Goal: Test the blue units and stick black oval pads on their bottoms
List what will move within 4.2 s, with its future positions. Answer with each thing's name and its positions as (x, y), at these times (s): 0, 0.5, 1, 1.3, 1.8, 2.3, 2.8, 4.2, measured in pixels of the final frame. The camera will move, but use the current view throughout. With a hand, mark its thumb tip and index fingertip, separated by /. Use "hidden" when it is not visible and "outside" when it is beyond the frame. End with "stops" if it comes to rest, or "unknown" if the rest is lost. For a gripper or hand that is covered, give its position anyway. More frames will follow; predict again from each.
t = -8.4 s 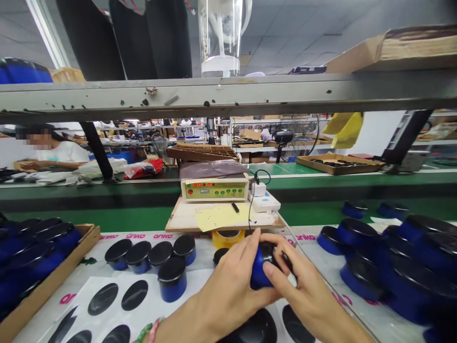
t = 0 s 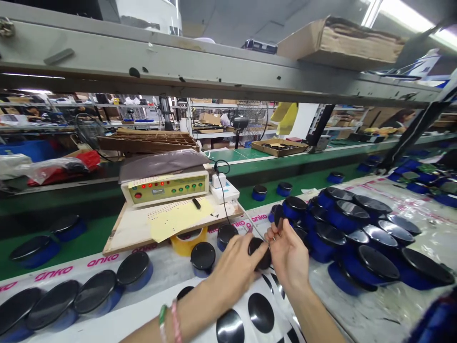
blue unit with black base: (203, 258) (203, 258) (203, 258) (203, 258) (203, 258) (203, 258) (203, 258) (225, 255)
blue unit with black base: (258, 253) (218, 316) (208, 323) (202, 326) (184, 291) (197, 301) (184, 305) hidden
black oval pad: (278, 217) (215, 278) (216, 274) (218, 265) (245, 249) (235, 258) (244, 243) (269, 259)
left hand: (258, 277)/(267, 245) outside/(222, 293) outside/(213, 307) outside/(215, 310) (181, 286)/(193, 268) (187, 336)/(207, 294) (189, 315)/(192, 282) (222, 267)/(223, 241)
right hand: (284, 219)/(281, 225) (228, 264)/(224, 280) (229, 262)/(227, 276) (229, 259)/(226, 274) (250, 249)/(248, 258) (241, 254)/(243, 264) (251, 239)/(246, 250) (281, 252)/(277, 265)

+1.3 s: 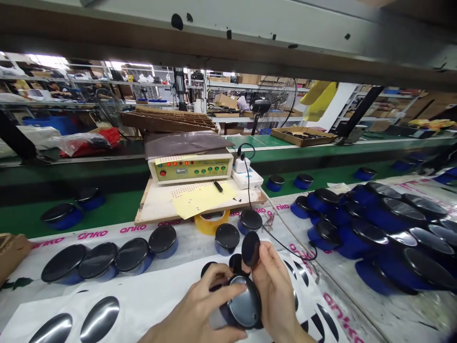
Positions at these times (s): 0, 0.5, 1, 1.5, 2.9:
blue unit with black base: (227, 238) (227, 238) (227, 238) (227, 238) (251, 239)
blue unit with black base: (240, 302) (228, 269) (233, 279) (225, 282) hidden
black oval pad: (251, 249) (277, 237) (267, 244) (277, 230) (305, 250)
left hand: (239, 336)/(245, 288) (214, 262)/(222, 247) (215, 306)/(237, 273) (220, 288)/(222, 260) (246, 250)/(247, 226)
right hand: (263, 244)/(259, 258) (284, 237)/(280, 246) (275, 241)/(275, 251) (286, 227)/(279, 237) (320, 244)/(312, 256)

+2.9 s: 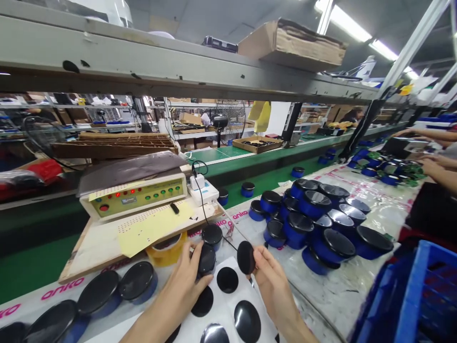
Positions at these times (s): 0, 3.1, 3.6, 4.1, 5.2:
blue unit with black base: hidden (323, 203) (270, 216) (221, 307) (220, 328)
black oval pad: (246, 257) hidden hidden (249, 267) (239, 270)
left hand: (203, 272)/(203, 244) (337, 216)/(338, 200) (273, 212)/(259, 193) outside/(226, 273) outside/(208, 286)

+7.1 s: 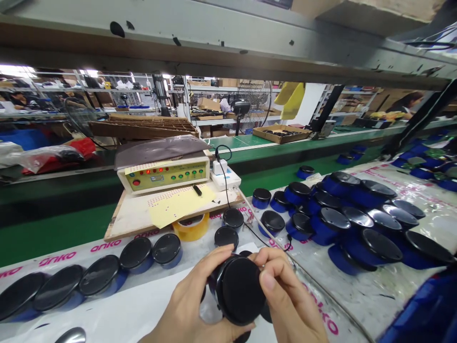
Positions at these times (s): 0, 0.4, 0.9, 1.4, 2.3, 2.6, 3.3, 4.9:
blue unit with black base: (236, 290) (236, 290) (235, 290) (236, 290) (220, 272) (203, 278) (200, 273) (220, 303)
black oval pad: (242, 290) (240, 289) (238, 289) (240, 291) (218, 255) (207, 248) (206, 247) (225, 295)
left hand: (233, 313)/(226, 250) (237, 312)/(225, 251) (238, 308)/(225, 253) (237, 305)/(229, 257) (227, 275)/(220, 244) (190, 243)/(222, 242) (191, 235)/(224, 244) (241, 322)/(234, 261)
right hand: (267, 267)/(262, 286) (265, 269)/(262, 288) (261, 273)/(264, 294) (256, 272)/(266, 301) (291, 244)/(292, 250) (299, 248)/(303, 242) outside (254, 292)/(245, 286)

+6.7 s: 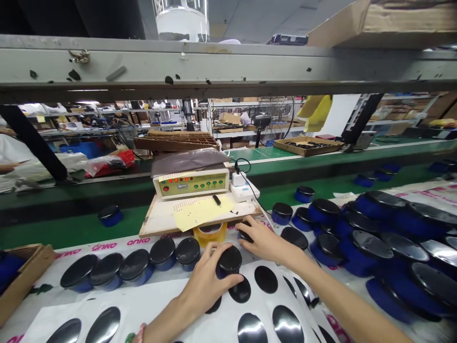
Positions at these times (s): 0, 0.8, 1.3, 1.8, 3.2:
blue unit with black base: (246, 232) (248, 249) stops
blue unit with black base: (228, 262) (211, 255) (209, 257) (209, 257) (210, 315)
black oval pad: hidden outside outside hidden (233, 277)
left hand: (237, 277)/(233, 248) (180, 333)/(184, 311) (148, 329)/(164, 298) (164, 310)/(177, 286) outside/(205, 307)
right hand: (241, 239)/(234, 230) (208, 263)/(202, 255) outside unknown

